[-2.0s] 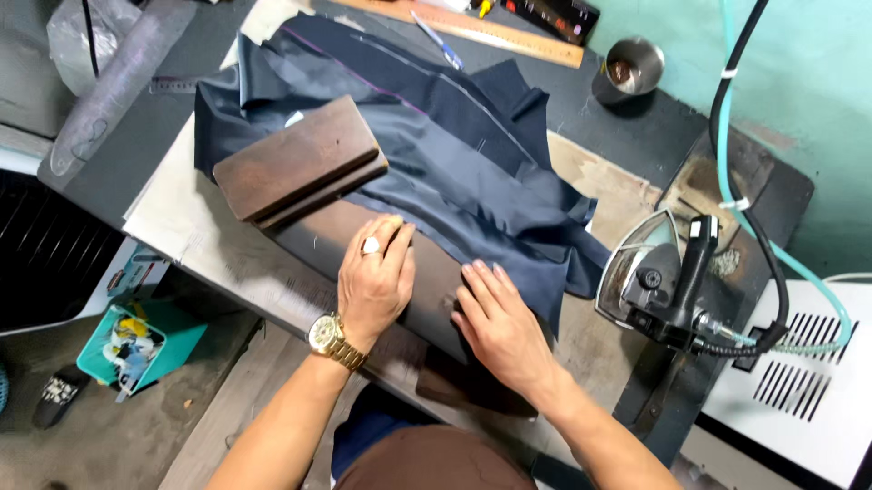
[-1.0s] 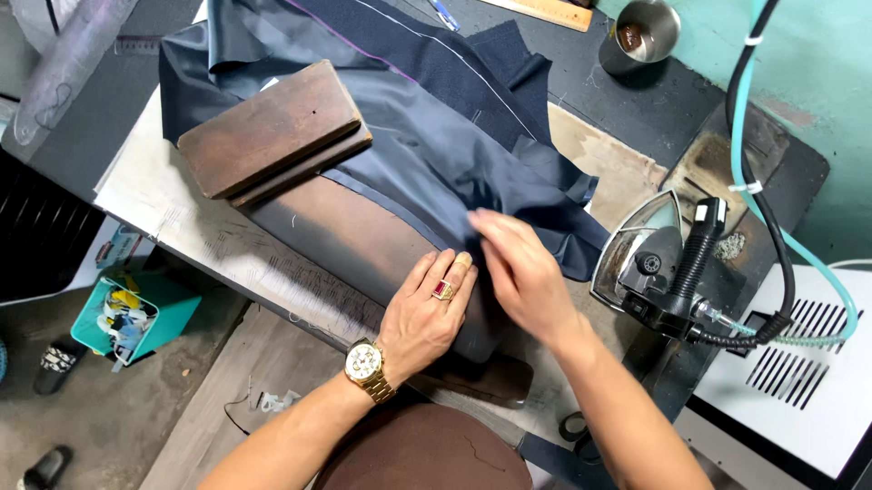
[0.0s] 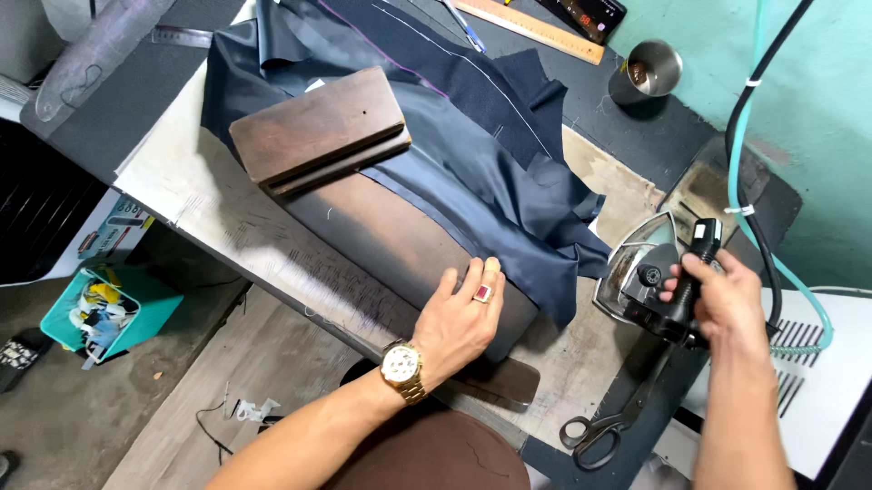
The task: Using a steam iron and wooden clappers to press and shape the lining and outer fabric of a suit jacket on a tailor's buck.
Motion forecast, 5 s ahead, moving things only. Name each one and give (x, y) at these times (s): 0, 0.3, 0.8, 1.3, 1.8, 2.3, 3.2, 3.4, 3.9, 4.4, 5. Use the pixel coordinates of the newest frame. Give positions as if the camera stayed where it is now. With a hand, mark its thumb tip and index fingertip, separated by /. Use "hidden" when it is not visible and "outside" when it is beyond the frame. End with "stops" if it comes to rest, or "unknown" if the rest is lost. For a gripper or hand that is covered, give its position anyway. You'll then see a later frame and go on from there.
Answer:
steam iron: (657, 280) (654, 233) (389, 199) (520, 184) (408, 208) (452, 226) (467, 227) (484, 216) (493, 223) (608, 322) (648, 442)
navy suit jacket with satin lining: (450, 150) (455, 149) (449, 112) (459, 147) (438, 101) (439, 144) stops
wide wooden clapper: (317, 125) (317, 125) (317, 125) (317, 125) (317, 125) (317, 125) (317, 125) (317, 125) (317, 125) (317, 125) (435, 187)
narrow wooden clapper: (493, 382) (493, 382) (493, 382) (493, 382) (493, 382) (493, 382) (433, 382) (326, 364) (419, 183) (495, 257) (481, 195)
left hand: (488, 300)/(498, 266) (493, 312)/(494, 276) (492, 318)/(494, 285) (495, 317)/(499, 276) (490, 318)/(493, 285) (529, 364)/(520, 355) (388, 409)/(426, 367) (327, 394)/(312, 362) (403, 221)/(407, 174) (480, 283)/(488, 251) (439, 238)/(437, 186)
right hand: (689, 260)/(726, 258) (703, 196)/(710, 231) (414, 188)/(455, 171) (535, 150)/(560, 148) (402, 185)/(448, 167) (438, 214)/(482, 191) (481, 257)/(519, 231) (489, 265)/(530, 239) (505, 282)/(545, 256) (593, 382)/(641, 370) (636, 430)/(636, 425)

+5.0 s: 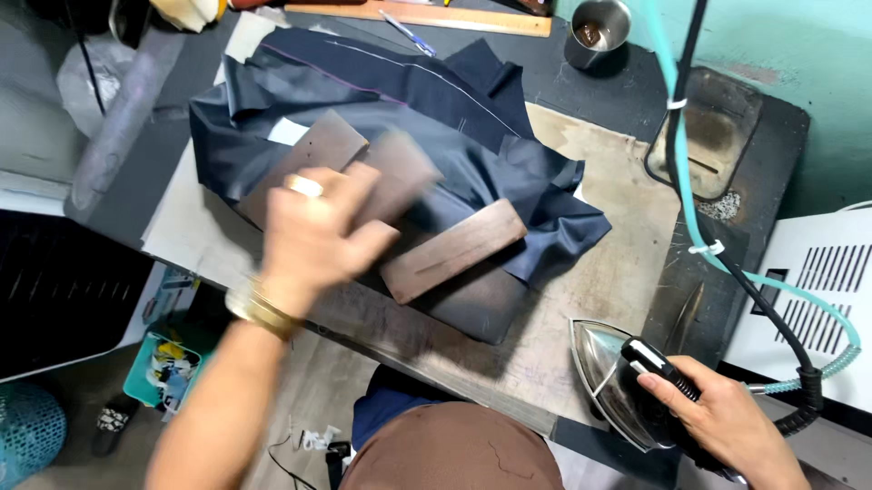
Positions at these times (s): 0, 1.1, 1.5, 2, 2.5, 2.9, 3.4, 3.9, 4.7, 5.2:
steam iron: (640, 388) (441, 326) (345, 295) (357, 186) (355, 193) (337, 197) (323, 214) (296, 228) (418, 465) (586, 348)
wide wooden clapper: (384, 184) (472, 235) stops
wide wooden clapper: (311, 157) (233, 267) (222, 257) (222, 257) (235, 250) (247, 289) (262, 125) (398, 224) (324, 196) (150, 183)
left hand: (390, 228)/(373, 180) (206, 258)/(220, 245) (264, 217)/(292, 172) (252, 199)/(279, 158) (191, 235)/(207, 229) (199, 278)/(235, 260) (210, 114)/(243, 76) (344, 202)/(380, 184) (274, 192)/(291, 165) (164, 196)/(136, 172)

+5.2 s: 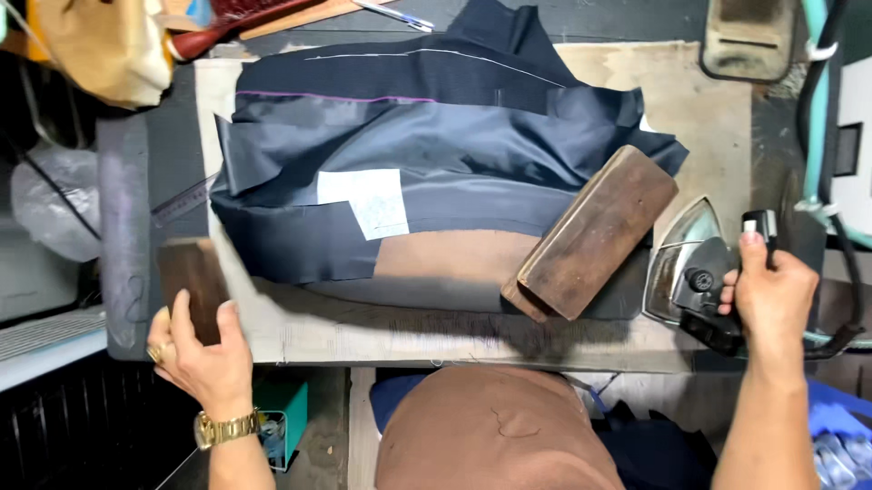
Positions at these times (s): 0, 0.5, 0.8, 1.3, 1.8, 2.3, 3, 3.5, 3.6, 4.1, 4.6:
steam iron: (706, 276) (724, 230) (731, 235) (733, 205) stops
navy suit jacket with satin lining: (429, 143) (429, 143) (429, 143) (429, 143) (429, 143) (429, 143) (423, 136) (452, 181) (453, 185) (438, 173) (405, 187)
wide wooden clapper: (599, 231) (599, 231) (599, 231) (599, 231) (619, 303) (624, 328) (645, 330) (660, 332) stops
wide wooden clapper: (193, 290) (217, 312) stops
narrow wooden clapper: (526, 293) (526, 293) (526, 293) (526, 293) (572, 238) (550, 346) (304, 339) (429, 71) (498, 82) (480, 107) (480, 107)
right hand: (749, 234)/(745, 273) (709, 262)/(751, 228) (719, 272)/(756, 231) (686, 223)/(725, 174) (635, 346)/(640, 279) (620, 347)/(638, 312) (497, 135)/(512, 132) (522, 298)/(500, 286) (514, 319)/(504, 312) (667, 271)/(676, 256) (693, 198)/(683, 174)

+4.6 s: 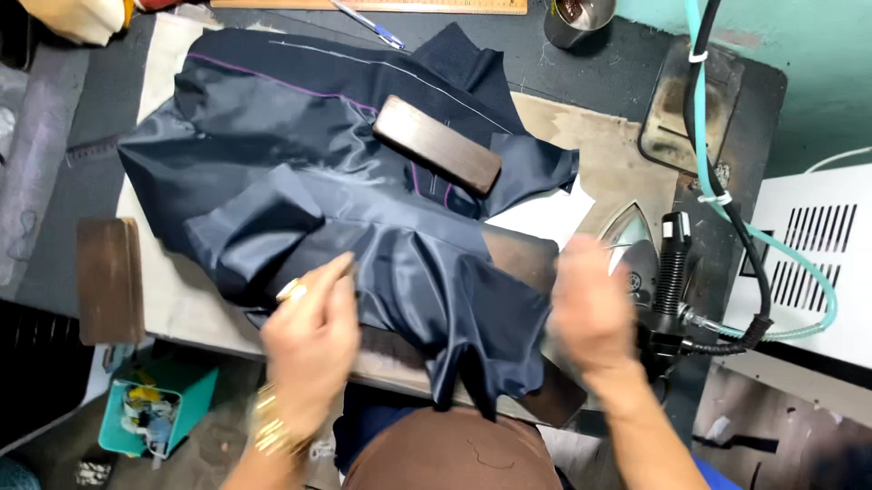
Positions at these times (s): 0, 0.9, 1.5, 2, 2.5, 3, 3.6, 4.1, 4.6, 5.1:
steam iron: (651, 276) (651, 276) (636, 218) (412, 187) (413, 190) (647, 202) (677, 234) stops
wide wooden clapper: (556, 397) (556, 397) (556, 397) (556, 397) (556, 397) (556, 397) (545, 358) (638, 329) (414, 213) (438, 125)
left hand: (350, 282)/(352, 258) (422, 260)/(369, 228) (415, 263)/(347, 223) (414, 266)/(337, 224) (415, 262)/(332, 224) (417, 266)/(336, 229) (420, 268)/(344, 232) (416, 268)/(337, 230) (410, 271)/(327, 233) (412, 268)/(334, 229)
right hand: (583, 275)/(578, 250) (636, 316)/(669, 283) (671, 221)/(674, 198) (425, 223)/(415, 178) (421, 229)/(429, 179) (669, 161)/(684, 197) (536, 392)/(540, 353) (612, 372)/(639, 332) (445, 253)/(416, 231) (456, 167)/(448, 139)

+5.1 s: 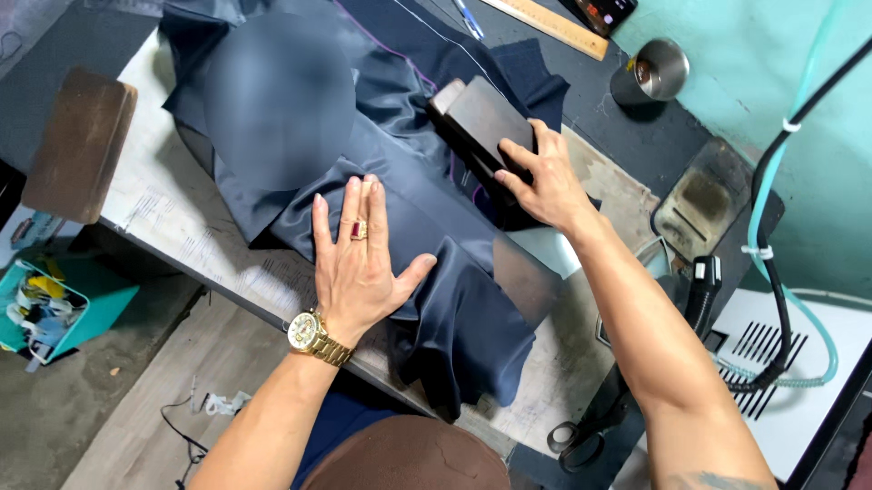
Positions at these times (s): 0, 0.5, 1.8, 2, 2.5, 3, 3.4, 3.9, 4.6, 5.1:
steam iron: (674, 299) (674, 299) (674, 299) (674, 299) (674, 326) (504, 285) (499, 288) (519, 331) (685, 281) (684, 272)
navy suit jacket with satin lining: (388, 157) (381, 185) (384, 189) (374, 181) stops
wide wooden clapper: (493, 129) (508, 143) (508, 143) (508, 143) (508, 143) (508, 143) (508, 143) (508, 143) (508, 143) (492, 132)
left hand: (433, 255)/(377, 186) (438, 279)/(425, 243) (466, 315)/(439, 259) (465, 317)/(437, 257) (457, 318)/(433, 257) (452, 320)/(417, 261) (453, 328)/(404, 263) stops
right hand: (500, 175)/(502, 146) (491, 285)/(478, 269) (514, 347)/(522, 333) (612, 328)/(623, 318) (709, 296)/(716, 311) (504, 281)/(540, 282) (486, 330)/(538, 306) (514, 388)/(566, 359) (735, 249)/(725, 287) (493, 172)/(514, 133)

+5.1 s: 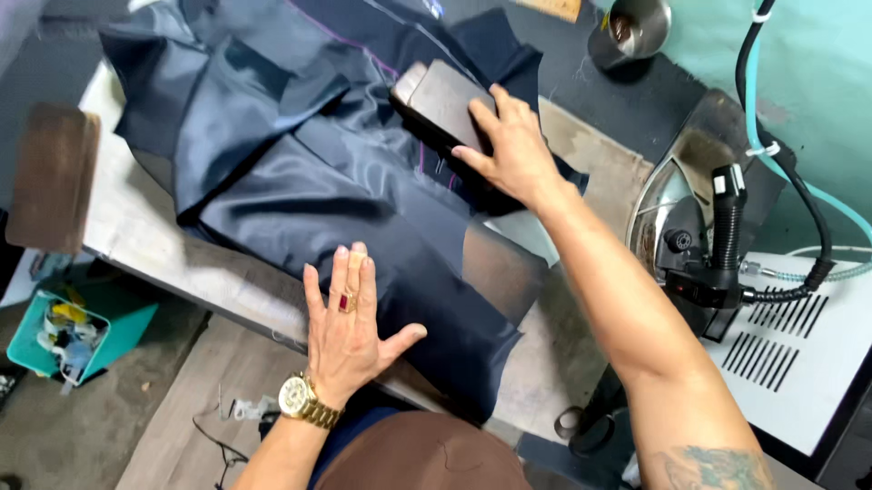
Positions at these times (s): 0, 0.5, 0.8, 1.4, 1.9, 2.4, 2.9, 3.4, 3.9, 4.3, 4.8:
steam iron: (688, 238) (688, 238) (688, 238) (688, 238) (688, 238) (688, 238) (688, 238) (688, 238) (676, 232) (697, 235) (546, 154)
navy suit jacket with satin lining: (341, 163) (341, 163) (341, 163) (366, 173) (349, 158) (346, 179) (358, 184) stops
wide wooden clapper: (456, 109) (436, 270) (580, 313) (554, 324) stops
narrow wooden clapper: (410, 87) (410, 87) (410, 87) (440, 116) (356, 84) (367, 95) stops
left hand: (426, 324)/(367, 259) (423, 326)/(360, 264) (374, 291)/(339, 244) (332, 188)/(325, 151) (271, 168)/(245, 127) (252, 191)/(240, 154) (297, 208)/(281, 172) (367, 210)/(295, 157) (364, 202)/(283, 148) (369, 199)/(275, 145) (371, 218)/(275, 160)
right hand: (459, 152)/(477, 107) (424, 307)/(447, 275) (547, 328)/(582, 310) (463, 153)/(473, 121) (378, 125)/(376, 98) (354, 261)/(361, 231) (400, 294)/(405, 273) (451, 308)/(458, 291) (686, 248)/(717, 238) (744, 204)/(737, 247) (566, 115)/(561, 95)

